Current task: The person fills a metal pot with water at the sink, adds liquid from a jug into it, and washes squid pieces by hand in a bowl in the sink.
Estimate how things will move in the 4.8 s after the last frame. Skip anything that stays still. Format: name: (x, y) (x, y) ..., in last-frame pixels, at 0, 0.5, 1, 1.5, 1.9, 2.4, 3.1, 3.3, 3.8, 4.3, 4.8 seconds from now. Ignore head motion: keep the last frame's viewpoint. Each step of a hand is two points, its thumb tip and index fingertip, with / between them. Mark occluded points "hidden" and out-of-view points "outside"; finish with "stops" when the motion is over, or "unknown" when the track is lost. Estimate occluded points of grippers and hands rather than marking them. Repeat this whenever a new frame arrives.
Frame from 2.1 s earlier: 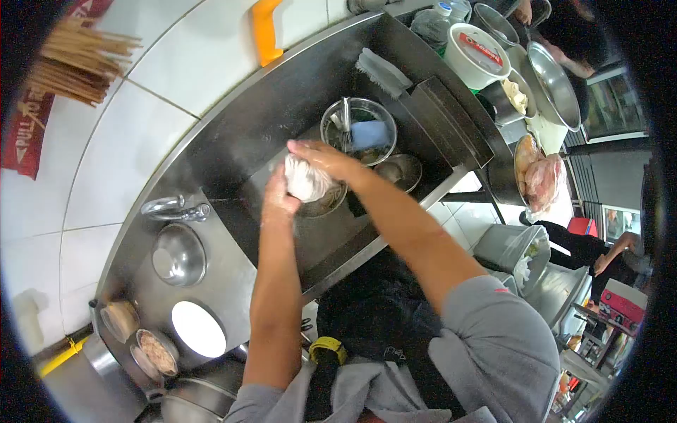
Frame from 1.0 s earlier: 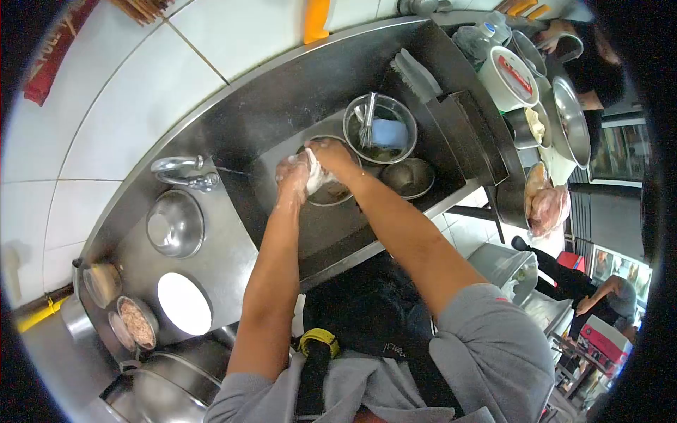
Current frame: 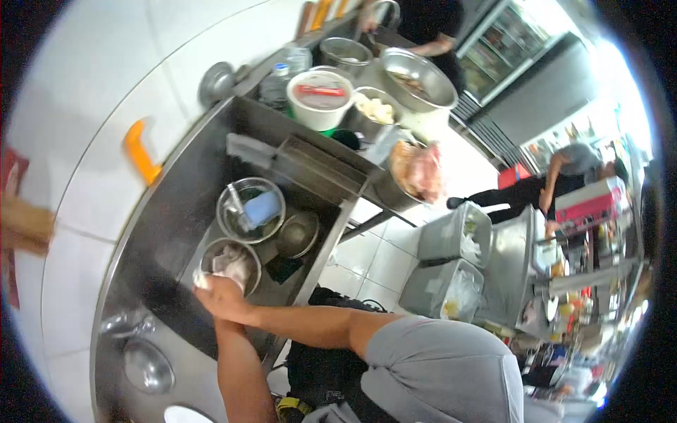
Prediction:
white squid piece: (205, 280) (230, 260) (231, 262) (216, 282) (208, 268) (214, 268) (203, 270) (216, 271) (217, 260) (218, 256) (219, 262)
left hand: (213, 264)/(223, 251) (231, 280)/(228, 272) (224, 277)/(225, 280) (212, 251)/(221, 245) (193, 258)/(204, 252) (183, 248)/(194, 246) (201, 243)/(215, 239) (199, 244)/(205, 241) (197, 264)/(203, 256) (218, 255)/(221, 251) (210, 270)/(211, 270)
right hand: (199, 281)/(205, 271) (207, 250)/(209, 245) (227, 238)/(227, 236) (199, 267)/(205, 266) (195, 256)/(205, 261) (196, 243)/(206, 258) (188, 270)/(196, 272) (199, 232)/(195, 250) (209, 237)/(207, 239) (201, 254)/(211, 250) (206, 231)/(206, 235)

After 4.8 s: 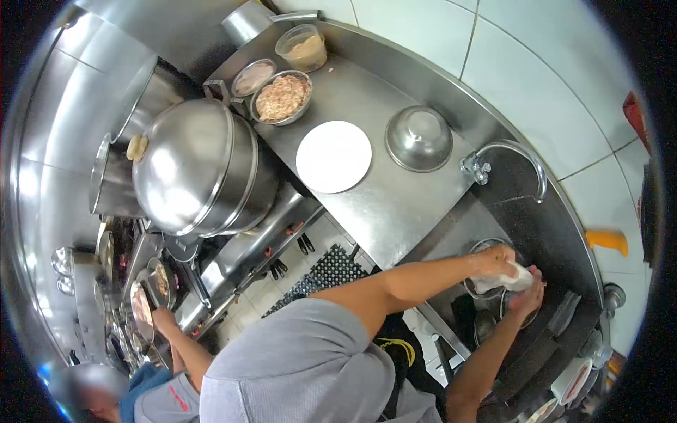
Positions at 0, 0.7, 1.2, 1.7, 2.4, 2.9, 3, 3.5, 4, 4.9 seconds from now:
white squid piece: (511, 278) (503, 275) (509, 276) (513, 267) (549, 273) (525, 259) (524, 258) (514, 277) (512, 261) (522, 271)
left hand: (513, 273)/(508, 268) (525, 252)/(521, 254) (518, 272)/(511, 276) (521, 252)/(519, 258) (557, 257)/(554, 267) (519, 256)/(515, 255) (520, 258)/(516, 256) (519, 264)/(508, 262) (527, 252)/(520, 253) (538, 265)/(535, 249)
right hand: (536, 273)/(532, 270) (526, 267)/(519, 261) (535, 254)/(532, 260) (526, 246)/(521, 256) (527, 270)/(517, 257) (525, 252)/(526, 253) (522, 253)/(522, 254) (543, 267)/(535, 263) (529, 250)/(522, 256) (530, 271)/(526, 263)

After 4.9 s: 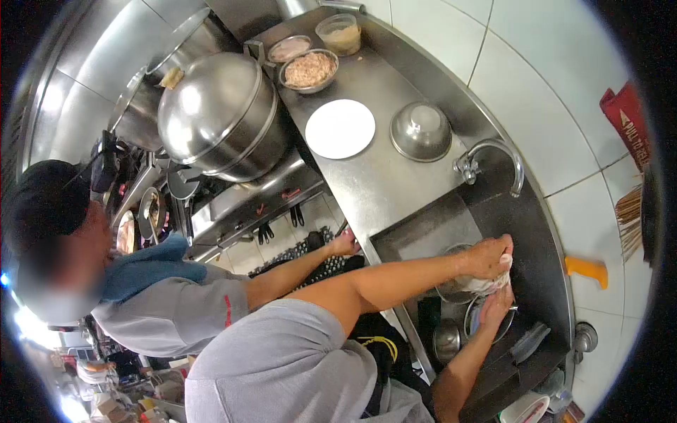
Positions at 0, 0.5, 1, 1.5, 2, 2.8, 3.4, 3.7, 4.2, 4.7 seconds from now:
white squid piece: (493, 279) (480, 278) (484, 282) (482, 275) (489, 287) (478, 284) (479, 272) (504, 289) (486, 273) (485, 287)
left hand: (509, 271)/(509, 255) (493, 252)/(490, 260) (494, 277)/(487, 278) (495, 250)/(497, 259) (502, 263)/(497, 264) (497, 258)/(487, 262) (493, 277)/(491, 281) (526, 286)/(525, 288) (486, 255)/(482, 259) (480, 281)/(475, 280)
right hand: (503, 285)/(501, 278) (497, 279)/(497, 276) (513, 271)/(505, 276) (499, 270)/(492, 270) (512, 266)/(500, 264) (506, 277)/(491, 275) (495, 264)/(490, 264) (506, 280)/(502, 272) (501, 267)/(500, 268) (516, 280)/(507, 281)

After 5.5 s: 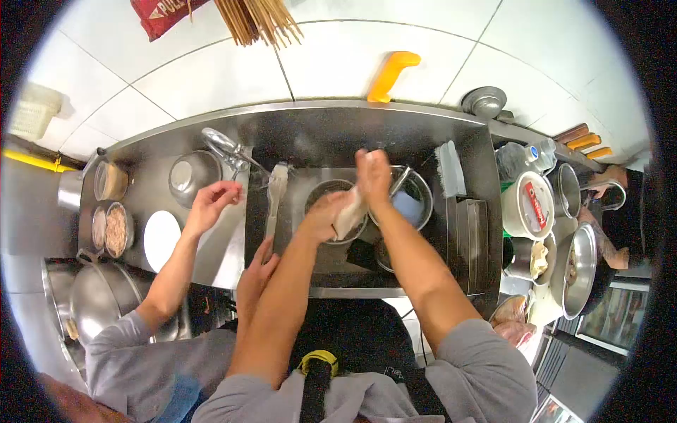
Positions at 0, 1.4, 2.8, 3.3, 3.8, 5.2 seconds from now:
white squid piece: (350, 213) (324, 214) (342, 205) (331, 195) (332, 198) (309, 208)
left hand: (341, 184)/(346, 190) (322, 194)/(331, 196) (339, 178)/(347, 181) (307, 186)/(316, 188) (324, 190)/(328, 189) (322, 192)/(332, 196)
right hand: (358, 156)/(365, 165) (316, 208)/(320, 208) (339, 164)/(333, 172) (322, 199)/(330, 184) (326, 190)/(331, 194) (318, 194)/(324, 201)

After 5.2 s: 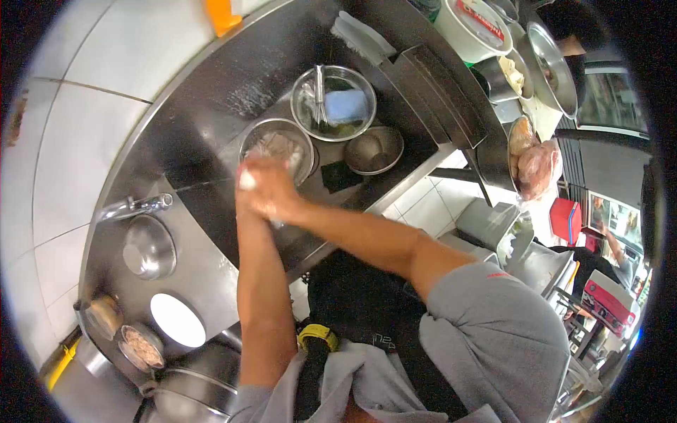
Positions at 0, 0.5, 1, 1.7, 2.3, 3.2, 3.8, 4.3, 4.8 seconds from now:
white squid piece: (254, 181) (272, 167) (268, 159) (265, 138) (278, 162) (232, 164) (254, 160) (240, 170) (248, 184)
left hand: (253, 156)/(266, 151) (252, 148)/(254, 138) (241, 154)/(253, 152) (247, 137)/(256, 131) (257, 131)/(271, 124) (189, 134)/(206, 128) (246, 145)/(260, 139) (241, 151)/(255, 139) (248, 153)/(258, 150)
right hand: (249, 162)/(262, 161) (258, 147)/(269, 147) (286, 105)/(276, 115) (267, 128)/(268, 125) (262, 114)/(273, 122) (267, 178)/(266, 162) (238, 157)/(249, 154) (235, 191)/(239, 174) (239, 188)/(243, 173)

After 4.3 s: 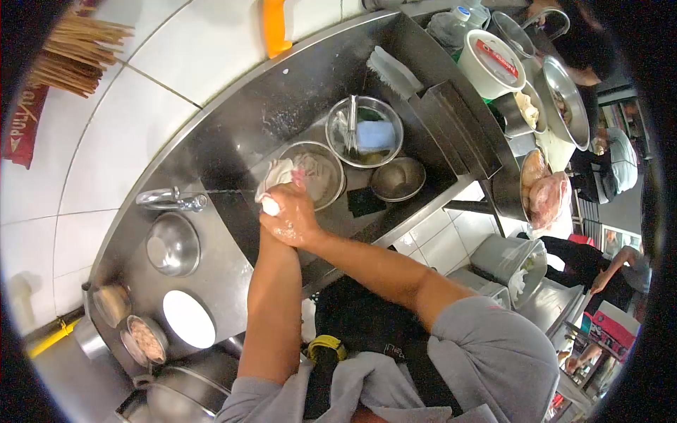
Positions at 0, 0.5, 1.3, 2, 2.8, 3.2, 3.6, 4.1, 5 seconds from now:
white squid piece: (275, 184) (281, 198) (290, 180) (291, 185) (283, 184) (294, 180) (269, 185) (258, 193) (259, 191)
small steel bowl of squid: (311, 176) (311, 176) (311, 176) (311, 176) (311, 176) (311, 176) (311, 176) (262, 200) (254, 203)
left hand: (277, 167)/(290, 158) (283, 169)/(292, 168) (260, 162)/(270, 168) (261, 132)/(271, 137) (290, 176)/(291, 177) (190, 203)/(189, 204) (233, 217)/(236, 215) (243, 201)/(259, 196) (250, 190)/(241, 178)
right hand: (269, 202)/(274, 187) (273, 200)/(278, 187) (297, 159)/(299, 162) (289, 160)/(279, 163) (266, 182)/(278, 177) (285, 180)/(295, 172) (264, 192)/(268, 182) (261, 197)/(255, 192) (243, 181)/(247, 177)

